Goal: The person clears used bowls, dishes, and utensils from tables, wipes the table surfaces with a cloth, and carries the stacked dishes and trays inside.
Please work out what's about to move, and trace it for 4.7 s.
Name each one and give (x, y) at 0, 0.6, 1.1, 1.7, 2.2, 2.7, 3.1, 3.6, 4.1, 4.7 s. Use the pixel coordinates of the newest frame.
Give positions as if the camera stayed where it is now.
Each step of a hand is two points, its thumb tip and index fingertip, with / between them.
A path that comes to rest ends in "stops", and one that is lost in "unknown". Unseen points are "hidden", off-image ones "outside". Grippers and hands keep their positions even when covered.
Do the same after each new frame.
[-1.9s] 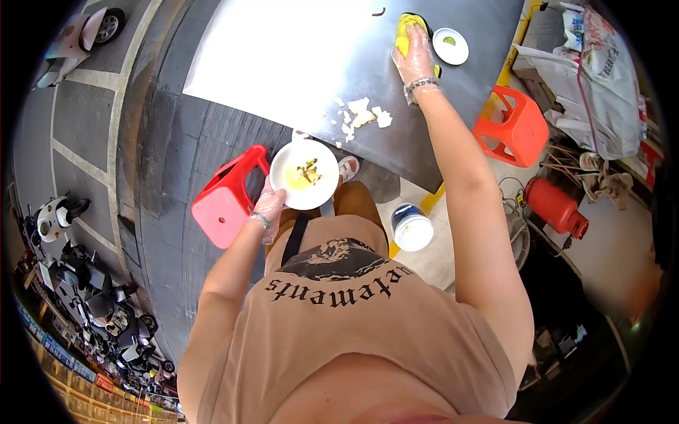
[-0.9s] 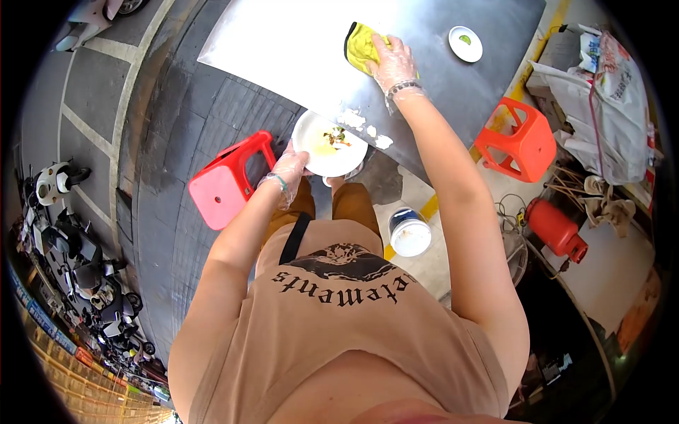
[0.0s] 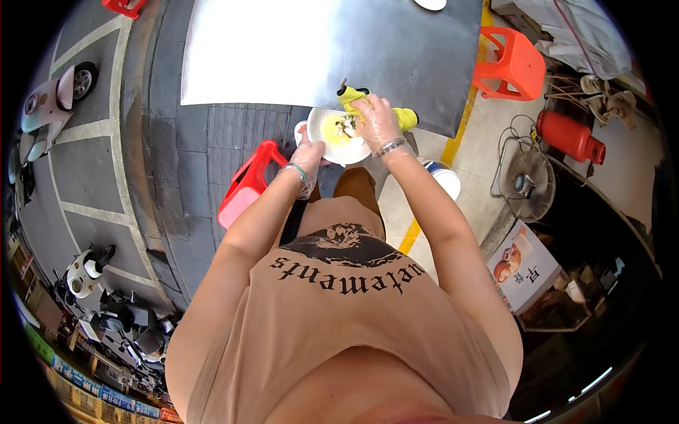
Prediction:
shallow white bowl: (338, 136) (334, 142) (392, 176) (457, 220) (469, 221) (472, 220) (470, 216) (483, 199) (387, 28) outside
yellow cleaning cloth: (369, 106) (354, 125) (421, 79) stops
pile of white scraps: (349, 127) (344, 140) hidden hidden hidden hidden hidden hidden hidden hidden
left hand: (322, 147)/(320, 130) (316, 152)/(313, 134) (363, 185)/(367, 160) (424, 175)/(422, 155) (414, 185)/(409, 169) (405, 181)/(400, 165) (401, 184)/(396, 168) (450, 152)/(451, 140) outside outside
right hand: (365, 117)/(359, 102) (372, 120)/(362, 109) (433, 193)/(434, 180) (459, 227)/(457, 230) (464, 226)/(469, 231) (467, 228)/(473, 232) (465, 225)/(471, 229) (477, 214)/(476, 208) (409, 54)/(407, 50) outside

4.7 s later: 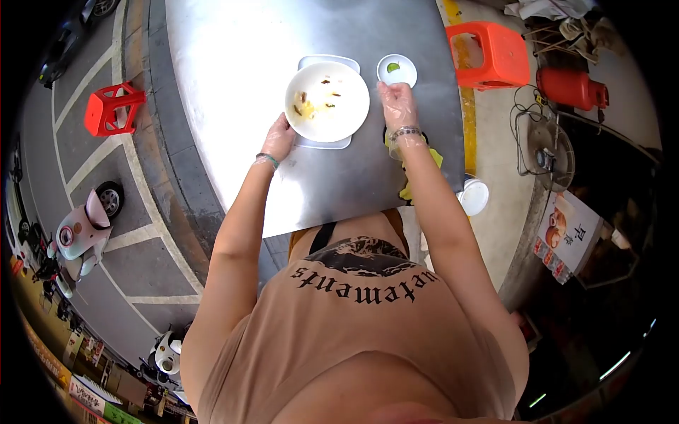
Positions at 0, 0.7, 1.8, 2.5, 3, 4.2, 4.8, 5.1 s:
shallow white bowl: (327, 102) (327, 96) (454, 206) (527, 327) (540, 344) (571, 322) stops
yellow cleaning cloth: (422, 161) (405, 145) (459, 267) (502, 332) (503, 359) (559, 328) (558, 329) (555, 336)
white rectangular tray: (326, 104) (325, 126) (417, 229) (514, 316) (534, 333) (568, 314) stops
small white dish with lime wedge: (397, 72) (318, 95) (451, 199) (525, 316) (539, 336) (571, 317) (569, 319) (570, 323)
left hand: (297, 121)/(296, 114) (302, 114)/(299, 109) (449, 224)/(448, 209) (535, 318)/(533, 315) (548, 334)/(545, 333) (573, 317)/(574, 315) stops
right hand: (381, 89)/(391, 88) (406, 154)/(416, 131) (469, 281)/(479, 273) (510, 346)/(513, 345) (508, 369)/(508, 368) (562, 336)/(562, 334) (560, 335)/(560, 335) (557, 341)/(556, 341)

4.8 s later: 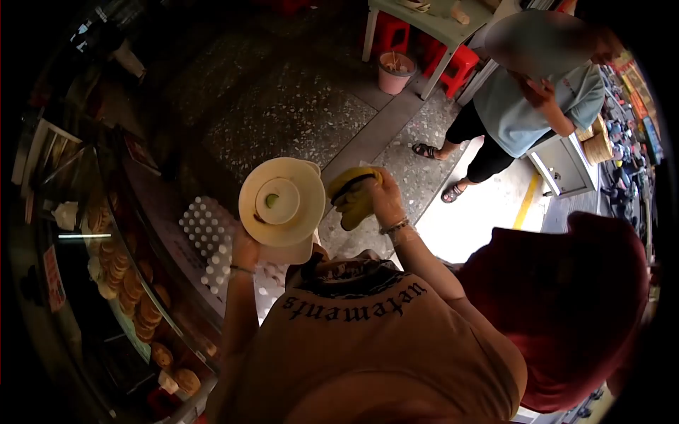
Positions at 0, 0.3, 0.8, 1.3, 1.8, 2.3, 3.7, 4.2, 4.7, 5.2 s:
shallow white bowl: (281, 201) (279, 97) (296, 14) outside outside outside outside stops
yellow cleaning cloth: (354, 195) (378, 111) (385, 50) (380, 17) (443, 6) (437, 2) (432, 5) stops
white rectangular tray: (286, 249) (270, 138) (290, 35) outside outside outside outside stops
small white dish with lime wedge: (278, 200) (275, 96) (294, 14) outside outside outside outside stops
left hand: (256, 222)/(254, 213) (253, 104)/(257, 100) (280, 15)/(284, 17) outside outside outside outside outside outside outside
right hand: (367, 182)/(365, 174) (386, 78)/(387, 76) (390, 18)/(390, 21) outside outside outside outside outside outside outside

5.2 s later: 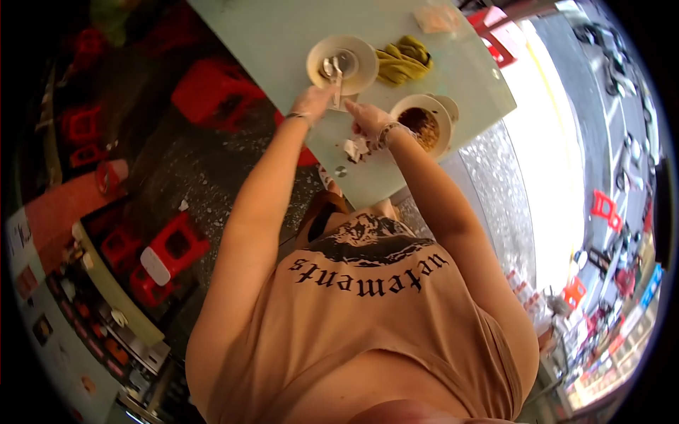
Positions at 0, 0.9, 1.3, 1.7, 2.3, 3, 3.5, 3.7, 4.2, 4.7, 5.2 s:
yellow cleaning cloth: (403, 60) (403, 60) (403, 60) (403, 60) (403, 60) (440, 65) (471, 132) (448, 166) (396, 172) (382, 143) (339, 161)
white soup bowl: (420, 126) (417, 129) (415, 130) (416, 131) (432, 126) (369, 169) (318, 207) (311, 210) (305, 210) (308, 205) (311, 199)
crumpled white napkin: (355, 149) (355, 149) (355, 149) (355, 149) (355, 149) (355, 149) (355, 149) (355, 149) (355, 149) (358, 151) (328, 197)
left hand: (333, 89)/(323, 101) (396, 143)/(389, 146) (392, 143)/(386, 143) (398, 147)/(394, 145) (422, 154)/(414, 136) (363, 209)/(353, 191) (319, 236)/(308, 221) (308, 236)/(299, 221) (299, 233)/(295, 221) (300, 226)/(296, 215) (301, 222)/(297, 209)
right hand: (352, 108)/(353, 117) (455, 83)/(453, 85) (449, 127)/(448, 122) (451, 115)/(448, 118) (470, 108)/(467, 107) (448, 75)/(442, 61) (465, 145)/(473, 131) (440, 166)/(451, 153) (390, 183)/(402, 175) (378, 156)/(386, 140) (342, 184)/(329, 169)

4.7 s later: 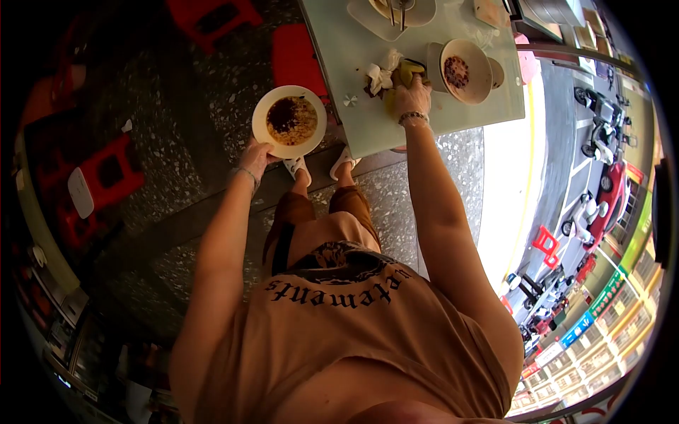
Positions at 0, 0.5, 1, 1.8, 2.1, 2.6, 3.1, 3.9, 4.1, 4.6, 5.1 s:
shallow white bowl: (404, 10) (404, 10) (404, 10) (404, 10) (404, 10) (404, 10) (404, 10) (404, 10) (404, 10) (391, 1) outside
yellow cleaning cloth: (404, 79) (348, 81) (395, 113) (317, 117) (373, 63) (367, 76) stops
white soup bowl: (289, 122) (294, 118) (298, 123) (292, 127) (298, 131) (408, 185) (426, 149) (507, 133) (486, 78) (472, 61) (472, 61)
crumpled white napkin: (382, 73) (328, 112) (299, 118) (295, 121) (298, 125) (403, 178) (422, 131) hidden hidden hidden hidden
left hand: (272, 144)/(268, 131) (274, 142)/(271, 125) (279, 146)/(276, 129) (275, 149)/(273, 133) (276, 158)/(273, 136) (387, 199)/(387, 176) (414, 195)/(404, 178) (406, 47)/(394, 36) outside (356, 4)/(348, 0) outside
right hand: (402, 87)/(415, 76) (349, 102)/(341, 79) (401, 122)/(403, 100) (324, 122)/(322, 106) (383, 92)/(395, 72) (422, 217)/(418, 194) (422, 161)/(424, 161) (516, 156)/(510, 153) (497, 104)/(493, 104) (442, 51)/(436, 53) (430, 22)/(429, 23)

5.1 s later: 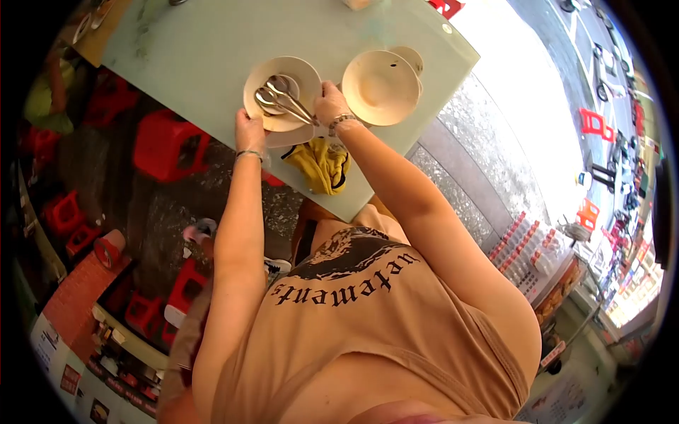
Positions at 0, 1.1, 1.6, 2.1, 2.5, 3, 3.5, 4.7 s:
shallow white bowl: (282, 93) (374, 90) (285, 104) (280, 114) (279, 114) (275, 112) (274, 112) (274, 144)
yellow cleaning cloth: (319, 164) (319, 164) (319, 164) (314, 163) (318, 142) (343, 83) (398, 97) (429, 76)
white rectangular tray: (289, 135) (289, 135) (294, 106) (300, 80) (297, 75) (294, 95) (297, 101) (289, 128)
small white dish with lime wedge: (278, 94) (367, 90) (281, 109) (276, 118) (276, 118) (274, 116) (273, 117) (278, 149)
long metal spoon: (287, 98) (380, 94) (294, 104) (288, 113) (290, 111) (287, 110) (288, 109) (284, 133)
small cream saucer: (408, 58) (395, 55) (275, 56) (269, 68) (265, 67) (261, 68) (264, 68) (237, 121)
cream rectangular tray: hidden (358, 128) (330, 98) (305, 73) (299, 68) (290, 69) (289, 69) (255, 106)
left hand: (259, 114)/(257, 109) (333, 86)/(325, 97) (249, 125)/(257, 124) (244, 126)/(251, 124) (262, 132)/(259, 125) (264, 131)/(261, 129) (264, 135)/(261, 130) (284, 167)/(282, 165)
right hand: (317, 96)/(320, 89) (413, 52)/(398, 64) (287, 50)/(295, 58) (323, 181)/(314, 160) (329, 146)/(317, 126) (338, 97)/(332, 77) (393, 102)/(406, 89) (423, 93)/(426, 78)

